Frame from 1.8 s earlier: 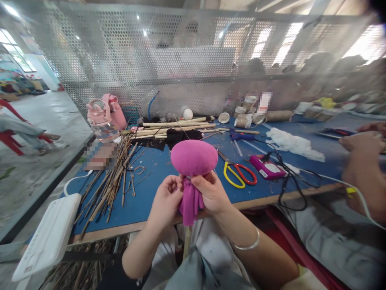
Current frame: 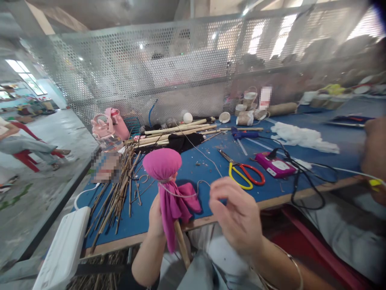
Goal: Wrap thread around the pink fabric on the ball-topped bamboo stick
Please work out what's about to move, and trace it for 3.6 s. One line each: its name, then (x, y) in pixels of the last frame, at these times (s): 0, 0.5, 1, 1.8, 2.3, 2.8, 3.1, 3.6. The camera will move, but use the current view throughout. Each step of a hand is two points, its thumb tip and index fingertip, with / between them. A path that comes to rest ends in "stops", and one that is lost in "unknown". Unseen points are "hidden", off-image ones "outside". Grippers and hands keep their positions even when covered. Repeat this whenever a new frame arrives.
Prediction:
bamboo stick with pink fabric-covered ball: hidden (174, 184) (172, 192) (170, 205) (175, 194) (180, 194) (183, 203) (194, 214)
thin grey thread: (204, 182) (221, 182) (215, 191) (223, 180) (221, 180) (219, 176) (218, 173) (222, 176)
right hand: (203, 202)/(206, 205) (174, 190)/(173, 174) (182, 213)/(176, 213) (196, 195)/(222, 212) (193, 186)/(204, 195) unknown

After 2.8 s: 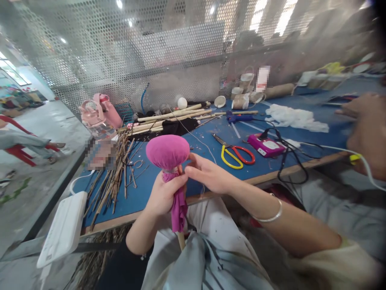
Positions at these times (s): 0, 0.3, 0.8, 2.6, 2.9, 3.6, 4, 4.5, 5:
bamboo stick with pink fabric-covered ball: (171, 173) (173, 180) (183, 189) (177, 173) (184, 171) (176, 178) (180, 180) (180, 181) (186, 176)
thin grey thread: (209, 154) (207, 150) (210, 152) (210, 157) (211, 155) (214, 164) stops
left hand: (187, 175)/(182, 179) (186, 188)/(182, 192) (183, 208)/(196, 208) (176, 192)/(182, 202) (179, 185)/(184, 183) (184, 182)/(179, 181) (188, 183)/(183, 183) (185, 191)/(187, 201) (194, 192)/(181, 169)

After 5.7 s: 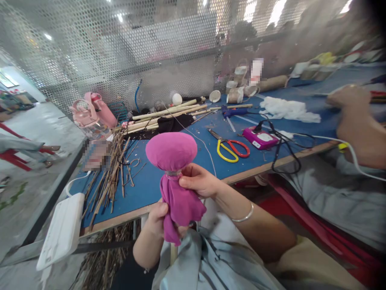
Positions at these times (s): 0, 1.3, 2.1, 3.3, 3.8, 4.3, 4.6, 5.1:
bamboo stick with pink fabric-covered ball: (174, 177) (157, 175) (179, 190) (158, 173) (163, 167) (169, 170) (168, 170) (176, 168)
thin grey thread: (211, 160) (209, 156) (208, 160) (206, 151) (205, 153) (209, 154) (210, 155) (203, 158)
left hand: (167, 201)/(182, 210) (164, 182)/(169, 183) (172, 206)/(181, 213) (175, 181)/(164, 174) (172, 173)/(172, 179) (180, 176)/(177, 184) (178, 176)/(177, 177) (177, 179)/(174, 177)
right hand: (180, 182)/(176, 180) (180, 190)/(194, 192) (184, 191)/(178, 195) (180, 176)/(181, 182) (172, 169)/(177, 173) (185, 181)/(172, 171) (186, 182)/(189, 186) (191, 175)/(214, 188)

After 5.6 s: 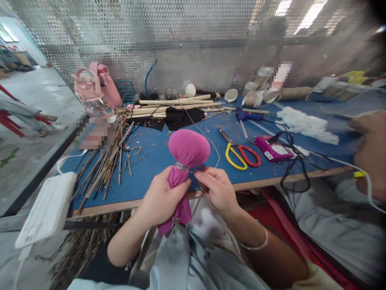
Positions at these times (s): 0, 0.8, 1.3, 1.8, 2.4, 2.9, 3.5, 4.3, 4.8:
bamboo stick with pink fabric-covered ball: (182, 169) (194, 174) (184, 168) (182, 171) (190, 164) (183, 161) (186, 173) (184, 161) (180, 162)
thin grey thread: (217, 156) (199, 128) (224, 153) (227, 153) (226, 150) (226, 152) (209, 123) (218, 149) (216, 148)
left hand: (188, 179)/(187, 181) (197, 196)/(200, 190) (189, 185)/(186, 181) (182, 188)/(179, 198) (178, 174)/(183, 166) (186, 181)/(177, 168) (182, 201)/(186, 202) (186, 180)/(183, 165) (185, 188)/(184, 192)
right hand: (195, 172)/(209, 188) (195, 178)/(192, 173) (189, 174)/(185, 170) (192, 174)/(200, 178) (191, 168)/(188, 172) (183, 165)/(183, 171) (194, 178)/(190, 175) (186, 166)/(182, 165) (194, 166)/(208, 179)

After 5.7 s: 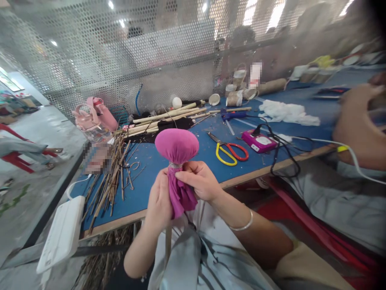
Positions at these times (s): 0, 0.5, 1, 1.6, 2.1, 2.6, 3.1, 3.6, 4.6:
bamboo stick with pink fabric-covered ball: (176, 169) (168, 171) (173, 173) (176, 167) (179, 169) (169, 167) (172, 170) (171, 172) (172, 175)
thin grey thread: (183, 167) (191, 155) (182, 170) (180, 165) (184, 170) (187, 163) (178, 167) (167, 133) (165, 131)
left hand: (164, 171)/(176, 167) (177, 182)/(177, 182) (177, 189)/(177, 194) (175, 177)/(184, 175) (176, 186)/(175, 175) (172, 186)/(176, 190) (166, 185)/(172, 202) (165, 176)/(164, 165) unknown
right hand: (176, 174)/(193, 180) (178, 177)/(198, 188) (178, 174)/(195, 178) (171, 170)/(189, 177) (182, 172)/(206, 181) (182, 167)/(198, 179) (174, 169)/(175, 170) (166, 175)/(167, 175) (175, 175)/(177, 174)

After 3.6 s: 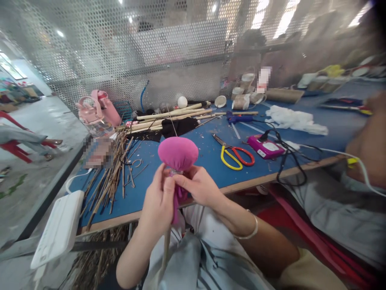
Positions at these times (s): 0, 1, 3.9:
bamboo stick with pink fabric-covered ball: (176, 173) (178, 177) (148, 199)
thin grey thread: (176, 132) (173, 130) (221, 190)
right hand: (172, 176)/(172, 176) (182, 176)/(182, 175) (256, 219)/(245, 210)

